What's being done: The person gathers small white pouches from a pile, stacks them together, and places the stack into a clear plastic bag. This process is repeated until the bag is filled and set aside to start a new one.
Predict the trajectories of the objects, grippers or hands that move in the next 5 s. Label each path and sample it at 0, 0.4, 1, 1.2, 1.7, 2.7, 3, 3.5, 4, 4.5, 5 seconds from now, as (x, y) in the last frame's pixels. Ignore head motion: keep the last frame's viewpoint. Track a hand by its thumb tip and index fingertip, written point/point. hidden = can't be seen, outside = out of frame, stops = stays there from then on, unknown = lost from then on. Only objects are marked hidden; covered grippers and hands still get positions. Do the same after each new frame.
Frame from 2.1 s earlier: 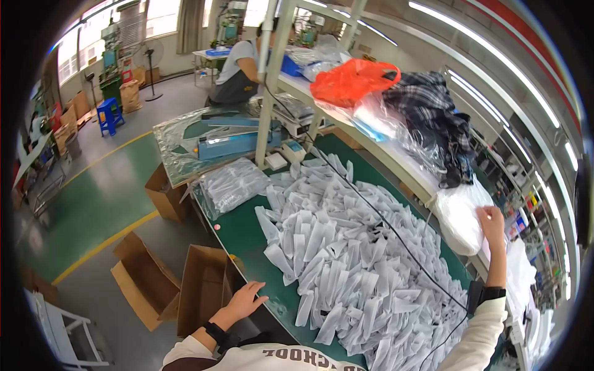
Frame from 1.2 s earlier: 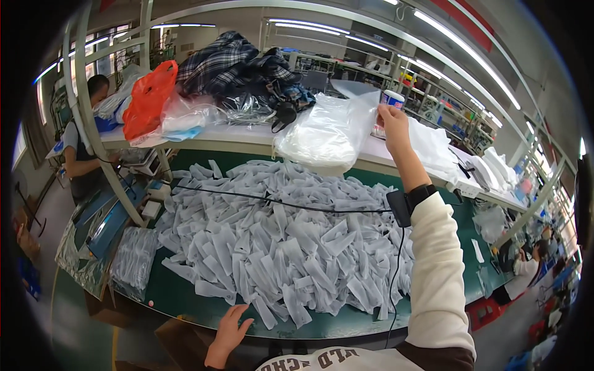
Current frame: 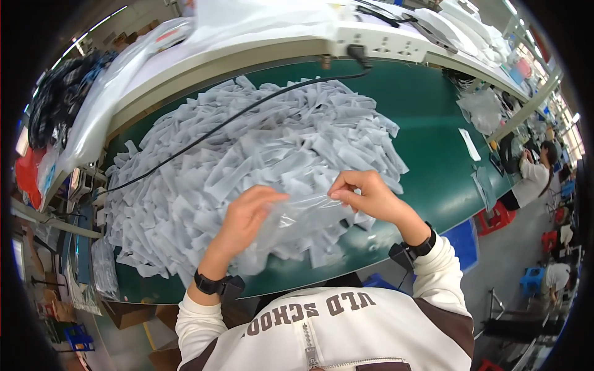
clear plastic bag: (292, 218) (381, 176) (370, 166) (377, 165) (398, 178) (440, 156) stops
stack of white pouches: hidden hidden hidden hidden hidden (390, 187) (394, 204) (392, 209) (406, 229) (406, 226) (415, 222)
left hand: (273, 203)/(285, 192) (371, 158)/(374, 161) (396, 176)/(395, 176) (384, 167)/(385, 171) (426, 177)/(425, 177) (385, 214)/(396, 201) (389, 231)/(400, 221) (395, 232)/(396, 216) (402, 243)/(402, 227) (401, 231)/(400, 226) (407, 234)/(407, 220)
right hand: (333, 216)/(325, 187) (398, 179)/(393, 173) (396, 157)/(400, 173) (407, 169)/(408, 182) (405, 183)/(399, 163) (394, 172)/(386, 164) (398, 182)/(391, 177) (396, 194)/(392, 191) (413, 211)/(410, 203) (410, 221)/(408, 219) (413, 192)/(409, 185)

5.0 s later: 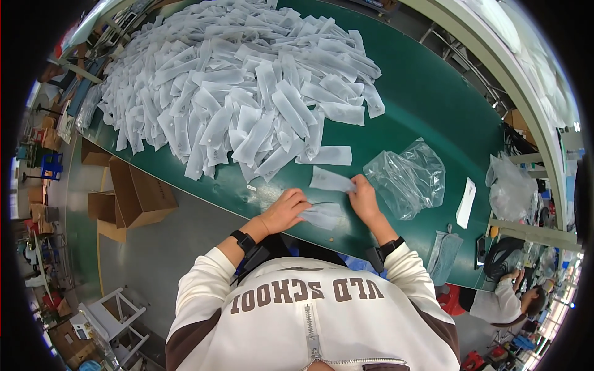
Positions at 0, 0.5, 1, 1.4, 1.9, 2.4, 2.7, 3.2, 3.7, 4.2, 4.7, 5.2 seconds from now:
clear plastic bag: (407, 178) (407, 178) (407, 178) (407, 178) (407, 178) (407, 178) (417, 179) (399, 177) (408, 199) (408, 180) stops
stack of white pouches: (320, 215) (323, 206) (321, 206) (318, 205) (319, 195) (349, 196) (388, 192) (409, 163) (425, 180) stops
stack of white pouches: hidden hidden hidden hidden hidden hidden hidden hidden hidden (293, 164) (296, 191) (302, 226)
left hand: (303, 219)/(311, 207) (304, 219)/(314, 201) (302, 222)/(313, 200) (300, 218)/(314, 191) (306, 208)/(315, 187) (337, 167)/(338, 158) (369, 170)/(372, 168) (370, 232)/(371, 231) (313, 171)/(315, 157) (277, 183)/(278, 167) (282, 202)/(283, 190) (282, 226)/(289, 217)
right hand: (354, 189)/(354, 178) (346, 165)/(343, 156) (332, 133)/(321, 124) (338, 183)/(338, 172) (322, 211)/(328, 182) (337, 217)/(358, 192) (372, 203)/(394, 196) (392, 167)/(417, 172) (396, 219)/(412, 212) (335, 160)/(334, 153) (303, 150)/(309, 138) (314, 171)/(308, 159)

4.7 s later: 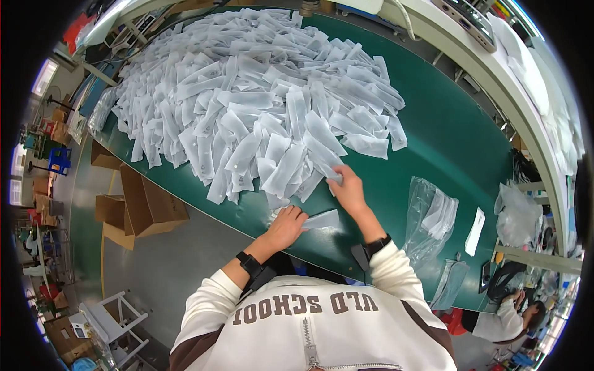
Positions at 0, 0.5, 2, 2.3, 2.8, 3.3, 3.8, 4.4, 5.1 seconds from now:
clear plastic bag: (430, 218) (430, 218) (430, 218) (430, 218) (430, 218) (430, 218) (430, 218) (439, 234) (431, 228)
stack of white pouches: (318, 220) (323, 253) (327, 232) (323, 231) (325, 235) (324, 227) (328, 219) (407, 293) (412, 205)
left hand: (304, 229)/(306, 218) (303, 252)/(311, 245) (307, 243)/(317, 227) (306, 240)/(314, 222) (307, 245)/(320, 225) (308, 241)/(319, 219) (328, 228)/(328, 205) (396, 272)/(401, 264) (395, 264)/(396, 264)
right hand: (329, 180)/(335, 168) (338, 202)/(334, 190) (320, 178)/(314, 173) (333, 204)/(330, 201) (309, 163)/(300, 156) (341, 224)/(341, 214) (323, 239)/(328, 207) (386, 301)/(409, 288) (393, 209)/(410, 207)

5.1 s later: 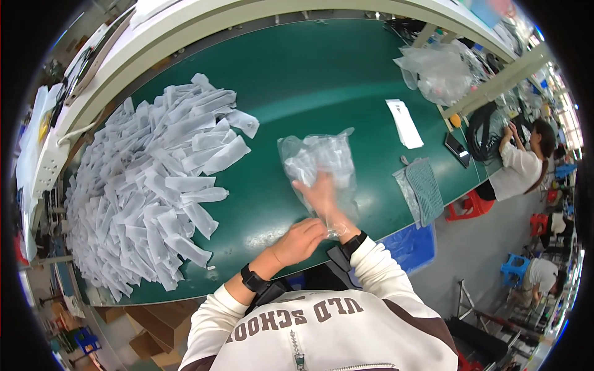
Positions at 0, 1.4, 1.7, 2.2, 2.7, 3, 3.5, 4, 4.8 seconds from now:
clear plastic bag: (321, 176) (291, 170) stops
stack of white pouches: (306, 165) (297, 148) stops
stack of white pouches: hidden (240, 230) (260, 250) (261, 257) (256, 251) (258, 251) (250, 259) (251, 256) (234, 252)
left hand: (323, 233)/(322, 233) (245, 262)/(256, 249) (257, 263)/(248, 247) (253, 268)/(244, 262) (253, 266)/(243, 255) (258, 268)/(246, 255) (250, 276)/(231, 260) (254, 275)/(235, 255) (238, 256)/(224, 242)
right hand: (295, 183)/(314, 165) (256, 219)/(237, 214) (270, 244)/(262, 238) (248, 232)/(238, 231) (224, 210)/(217, 209) (236, 232)/(225, 235) (227, 235)/(218, 235) (196, 216)/(187, 216) (247, 264)/(224, 240)

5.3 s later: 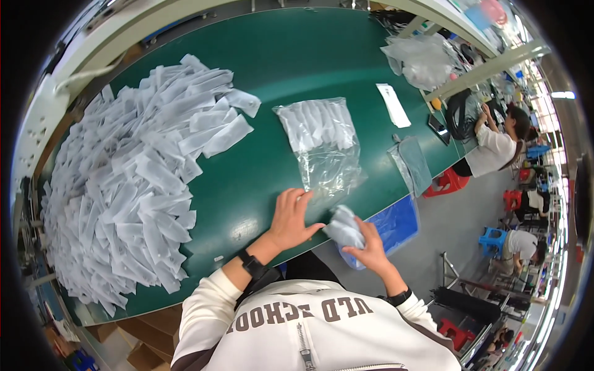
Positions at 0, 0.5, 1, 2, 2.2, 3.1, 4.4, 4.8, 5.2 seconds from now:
clear plastic bag: (321, 148) (328, 139) (334, 144) (325, 142) stops
stack of white pouches: (344, 228) (327, 143) (338, 131) hidden hidden hidden hidden hidden hidden
stack of white pouches: hidden hidden hidden (234, 207) (235, 208) (274, 225) (274, 225) (271, 231) (272, 226)
left hand: (311, 211)/(309, 193) (339, 199)/(341, 197) (289, 161)/(282, 148) (243, 244)/(247, 220) (250, 245)/(246, 220) (269, 241)/(264, 233) (269, 244)/(263, 227) (268, 246)/(257, 228) (272, 245)/(262, 224)
right hand: (340, 254)/(348, 220) (311, 165)/(334, 145) (339, 158)/(351, 136) (259, 187)/(243, 180) (249, 199)/(235, 194) (271, 162)/(268, 159) (253, 190)/(244, 191) (244, 174)/(238, 171) (265, 201)/(255, 202)

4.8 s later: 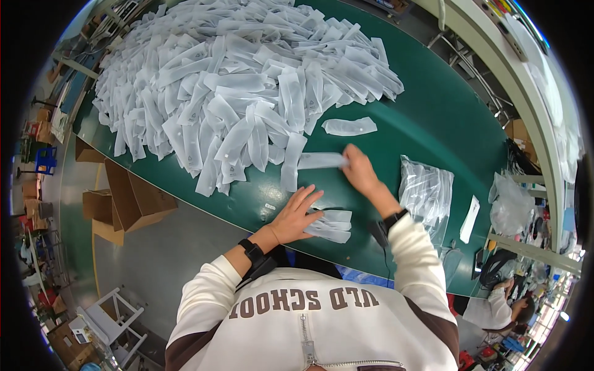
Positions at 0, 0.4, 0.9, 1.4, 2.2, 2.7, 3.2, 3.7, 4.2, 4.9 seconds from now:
clear plastic bag: (426, 198) (426, 198) (426, 198) (426, 198) (427, 212) (436, 212) (423, 197) (422, 203) (414, 196) (410, 194)
stack of white pouches: (329, 225) (332, 222) (322, 223) (317, 206) (386, 288) (413, 260) (411, 199) (404, 183) (392, 183) (389, 184)
left hand: (314, 233)/(323, 213) (315, 234)/(325, 213) (307, 232)/(316, 205) (313, 218)/(317, 197) (392, 259)/(405, 249) (418, 239)/(417, 238) (414, 247)/(414, 247) (401, 261)/(401, 259) (388, 250)/(387, 247) (383, 250)/(382, 247)
right hand: (348, 164)/(347, 158) (346, 200)/(340, 194) (330, 179)/(327, 170) (315, 227)/(322, 192) (377, 298)/(388, 283) (408, 270)/(411, 250) (404, 211)/(405, 200) (395, 178)/(422, 176) (392, 187)/(410, 178) (381, 176)/(382, 184)

